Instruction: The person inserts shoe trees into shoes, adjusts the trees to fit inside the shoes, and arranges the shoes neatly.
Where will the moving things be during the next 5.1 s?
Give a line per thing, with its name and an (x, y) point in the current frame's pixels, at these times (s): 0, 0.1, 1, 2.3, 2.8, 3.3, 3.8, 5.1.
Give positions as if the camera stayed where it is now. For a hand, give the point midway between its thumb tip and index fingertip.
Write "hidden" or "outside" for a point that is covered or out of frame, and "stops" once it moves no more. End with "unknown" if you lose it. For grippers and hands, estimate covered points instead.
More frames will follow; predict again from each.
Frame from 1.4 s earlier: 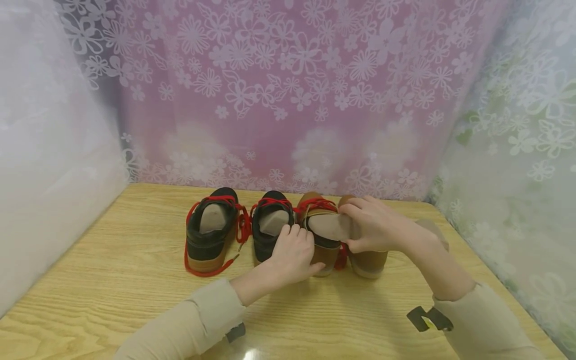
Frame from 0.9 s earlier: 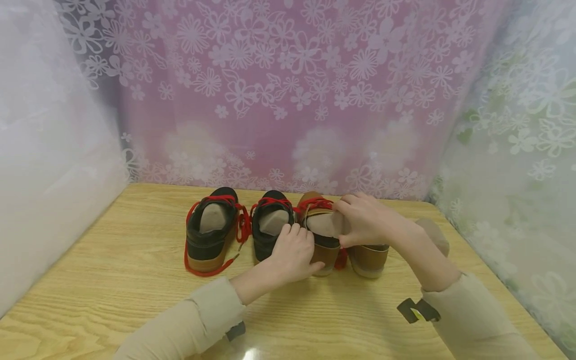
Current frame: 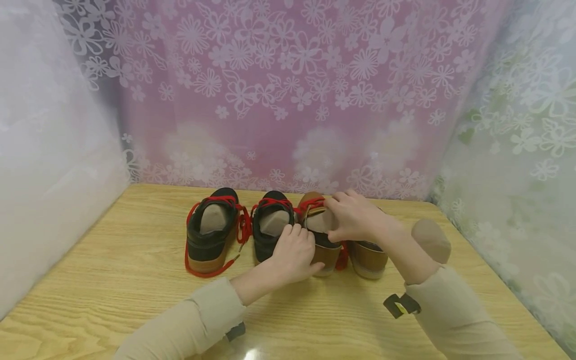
right hand: (333, 220) (331, 220) (327, 224) (321, 222) (320, 224) (326, 219) stops

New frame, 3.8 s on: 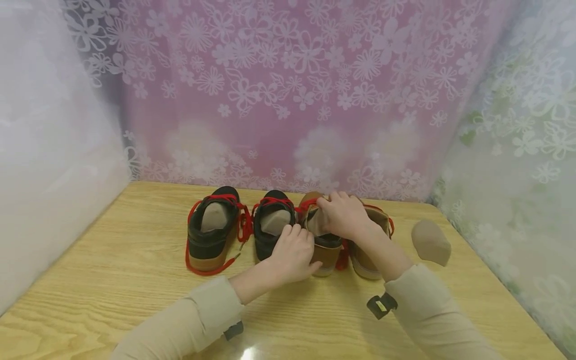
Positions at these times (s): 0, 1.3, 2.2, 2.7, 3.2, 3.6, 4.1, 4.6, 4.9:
left hand: (319, 253) (319, 253) (320, 254) (320, 253) (320, 253) (321, 250) (328, 254) (349, 260) (362, 267)
right hand: (327, 218) (324, 219) (323, 220) (328, 215) (328, 217) (326, 218) (336, 214) (366, 211) (388, 213)

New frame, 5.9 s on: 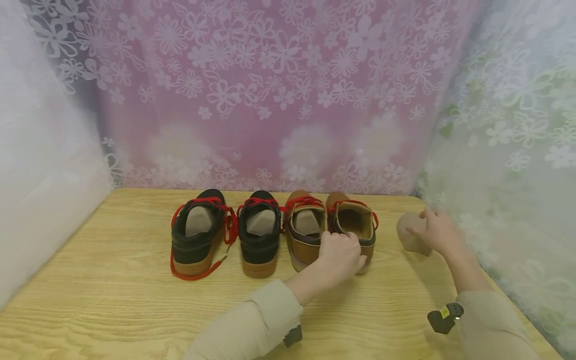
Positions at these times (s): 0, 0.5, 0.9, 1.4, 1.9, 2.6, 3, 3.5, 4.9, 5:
beige cardboard shoe tree: (411, 233) (411, 231) (410, 230) (410, 229) (410, 229) (410, 227) (408, 223) (402, 219) (400, 215) (399, 215)
right hand: (418, 221) (416, 230) (417, 240) (416, 240) (416, 239) (420, 237) (421, 232) (415, 230) stops

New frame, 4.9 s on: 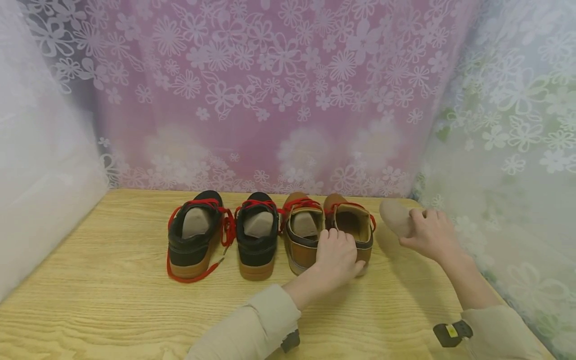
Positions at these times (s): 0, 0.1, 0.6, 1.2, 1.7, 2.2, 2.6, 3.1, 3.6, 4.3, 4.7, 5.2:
beige cardboard shoe tree: (398, 218) (397, 218) (396, 213) (394, 216) (388, 224) (377, 230) (366, 227) (361, 224) (356, 223) (350, 220) stops
right hand: (411, 230) (411, 230) (412, 221) (410, 223) (405, 230) (392, 232) (382, 229) (375, 225) (371, 222) (364, 221) (362, 221) (357, 217)

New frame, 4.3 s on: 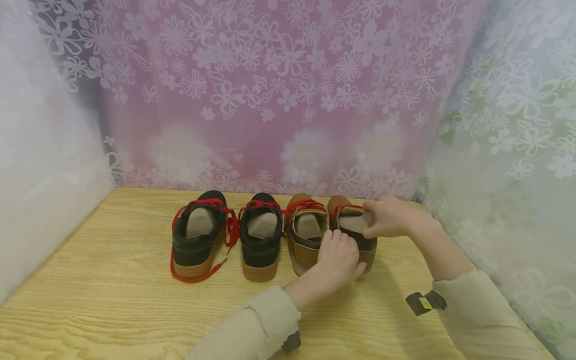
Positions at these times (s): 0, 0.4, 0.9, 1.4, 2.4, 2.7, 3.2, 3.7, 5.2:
right hand: (369, 223) (367, 224) (361, 219) (359, 219) (362, 219) (362, 219) (362, 219) stops

